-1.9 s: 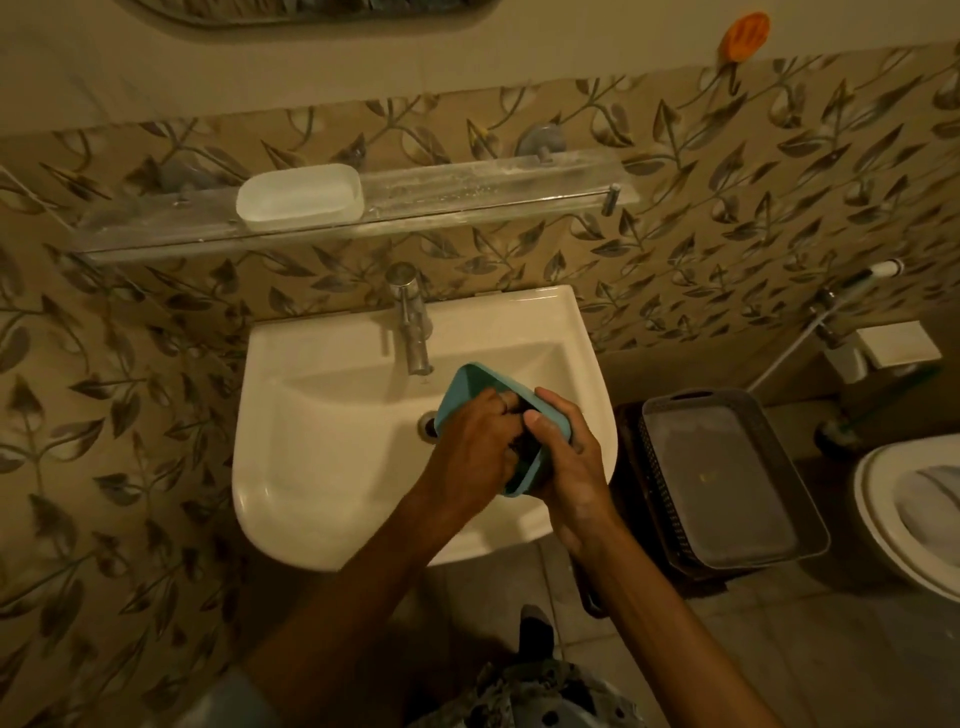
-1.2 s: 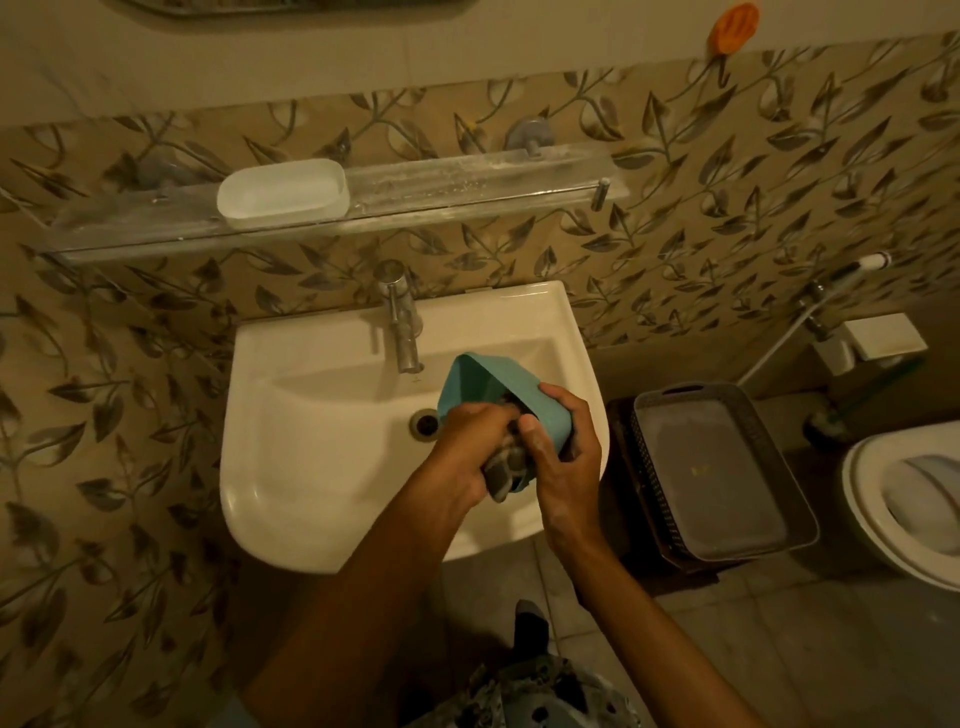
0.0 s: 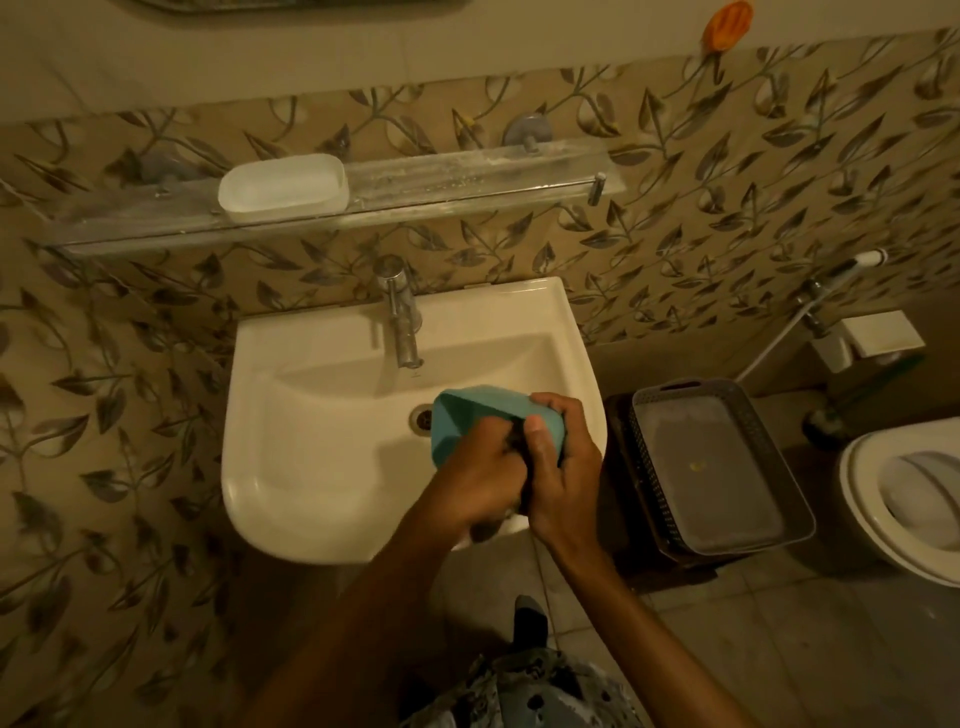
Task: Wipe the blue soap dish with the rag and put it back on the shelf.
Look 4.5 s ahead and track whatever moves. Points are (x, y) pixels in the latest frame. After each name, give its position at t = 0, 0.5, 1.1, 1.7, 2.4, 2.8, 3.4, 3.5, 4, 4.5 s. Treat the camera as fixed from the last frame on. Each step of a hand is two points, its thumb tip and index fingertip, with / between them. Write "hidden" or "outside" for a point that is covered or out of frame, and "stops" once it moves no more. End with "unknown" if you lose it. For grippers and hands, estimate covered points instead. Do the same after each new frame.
blue plastic soap dish: (498, 423) (478, 392) (527, 474) (509, 418) (520, 457) (523, 400) (516, 369) (527, 363) (510, 386) (464, 346)
checkered rag: (489, 525) (460, 429) (512, 531) (453, 576) (484, 458) (487, 482) (480, 432) (447, 409) (366, 296) (351, 304)
left hand: (541, 437)/(554, 439) (492, 367)/(494, 367) (473, 538)/(534, 521) (486, 491)/(491, 488) (458, 466)/(475, 457) (508, 442)/(535, 426) (494, 422)/(513, 409) (440, 419)/(460, 414) (364, 317)/(358, 273) (407, 356)/(408, 340)
right hand: (540, 412)/(529, 398) (477, 467)/(512, 411) (548, 423)/(478, 417) (523, 399)/(494, 350) (516, 403)/(473, 410) (526, 371)/(508, 329) (524, 342)/(514, 300) (539, 341)/(531, 314) (528, 377)/(540, 353) (480, 352)/(503, 304)

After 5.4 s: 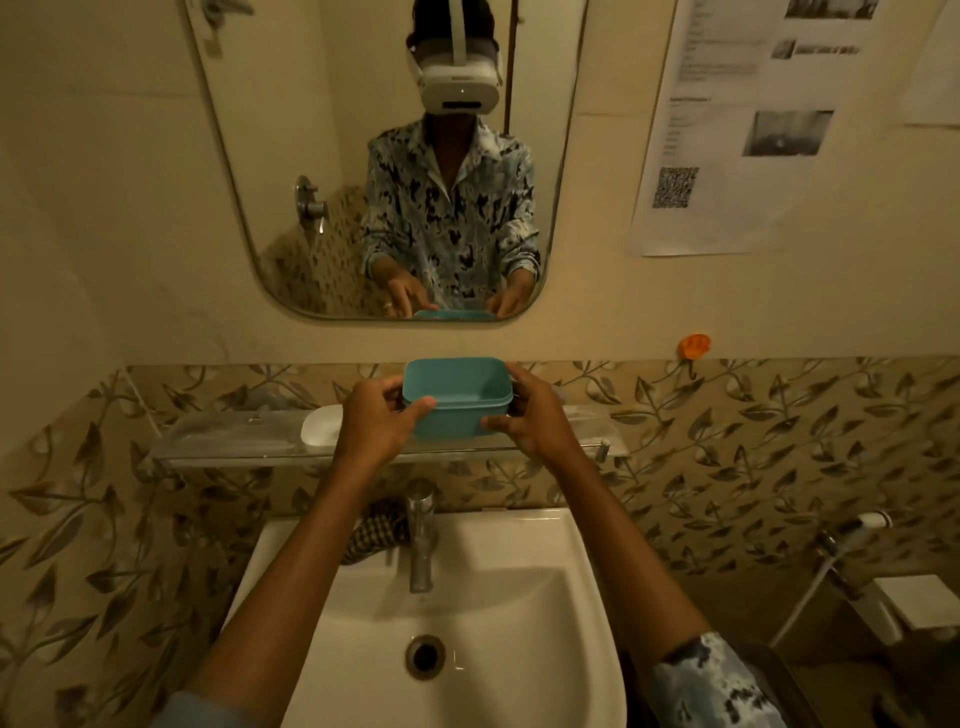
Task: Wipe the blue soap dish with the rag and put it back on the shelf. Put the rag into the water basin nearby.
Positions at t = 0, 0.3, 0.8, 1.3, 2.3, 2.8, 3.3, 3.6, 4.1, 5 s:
checkered rag: (377, 530) (377, 530) (377, 530) (377, 530) (348, 608) (488, 690) outside outside outside (787, 664)
left hand: (430, 398)/(417, 376) (434, 407)/(420, 389) (429, 413)/(410, 397) (369, 576)/(344, 540) (338, 555)/(345, 595) outside/(468, 685) outside outside outside (746, 632)/(743, 630)
right hand: (485, 430)/(490, 370) (481, 435)/(486, 383) (464, 446)/(490, 385) (507, 599)/(520, 547) (374, 636)/(374, 577) (521, 629)/(488, 651) outside/(659, 722) outside (892, 677)/(895, 703) (835, 625)/(837, 634)

